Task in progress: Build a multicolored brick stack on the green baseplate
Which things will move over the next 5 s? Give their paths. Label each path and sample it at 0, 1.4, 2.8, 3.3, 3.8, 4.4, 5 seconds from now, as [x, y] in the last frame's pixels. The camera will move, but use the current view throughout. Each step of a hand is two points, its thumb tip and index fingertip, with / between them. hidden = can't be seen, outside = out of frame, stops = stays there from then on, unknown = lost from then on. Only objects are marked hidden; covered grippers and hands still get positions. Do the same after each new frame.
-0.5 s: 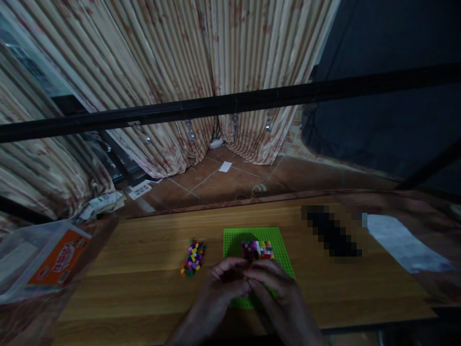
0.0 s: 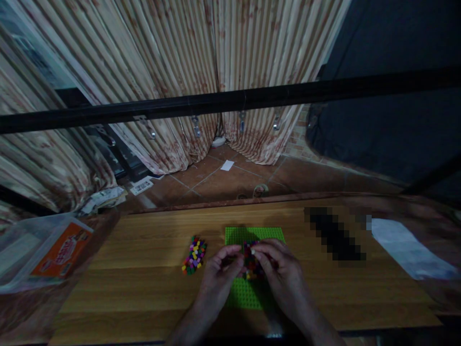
small yellow brick: hidden hidden hidden hidden [205, 252] [227, 247] [250, 242]
left hand: [245, 261]/[243, 250] [246, 261]/[249, 244] [194, 252]/[201, 254] [193, 256]/[200, 253] [203, 253]/[209, 250] [250, 267]/[252, 257] [242, 238]/[244, 231]
right hand: [256, 254]/[249, 254] [247, 240]/[241, 245] [266, 251]/[259, 248] [267, 253]/[260, 250] [265, 256]/[257, 251] [256, 269]/[247, 266] [253, 241]/[247, 245]

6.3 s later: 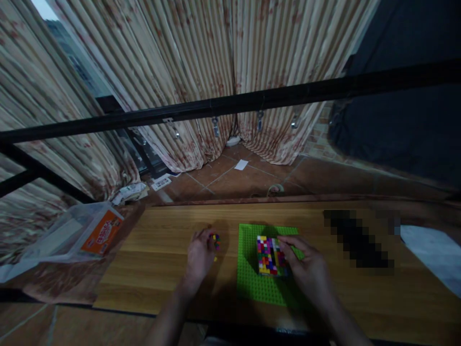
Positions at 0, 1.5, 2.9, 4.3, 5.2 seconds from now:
left hand: [211, 239]/[218, 233] [252, 236]/[253, 234] [264, 235]/[266, 230] [262, 267]/[262, 272] [263, 233]/[267, 228]
right hand: [281, 244]/[276, 241] [290, 242]/[283, 240] [271, 238]/[266, 238] [265, 272]/[252, 263] [273, 238]/[268, 239]

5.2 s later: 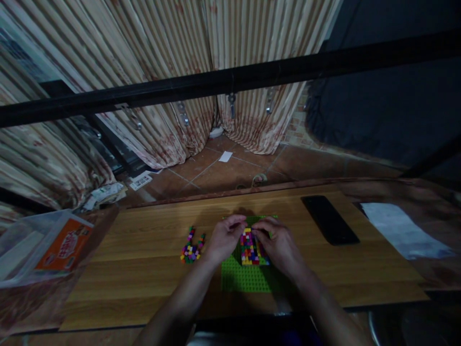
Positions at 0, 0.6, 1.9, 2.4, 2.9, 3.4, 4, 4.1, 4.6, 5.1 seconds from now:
left hand: [245, 225]/[248, 220] [251, 228]/[255, 224] [219, 242]/[224, 239] [252, 254]/[260, 240] [232, 232]/[237, 221] [239, 237]/[245, 227] [241, 237]/[242, 228] [239, 236]/[238, 227] [249, 242]/[248, 230] [254, 246]/[256, 233]
right hand: [254, 230]/[250, 231] [255, 229]/[251, 232] [265, 245]/[259, 243] [254, 247]/[249, 246] [265, 228]/[258, 226] [258, 229]/[253, 229] [257, 230]/[252, 229] [261, 230]/[256, 226] [249, 250]/[243, 243] [256, 250]/[250, 250]

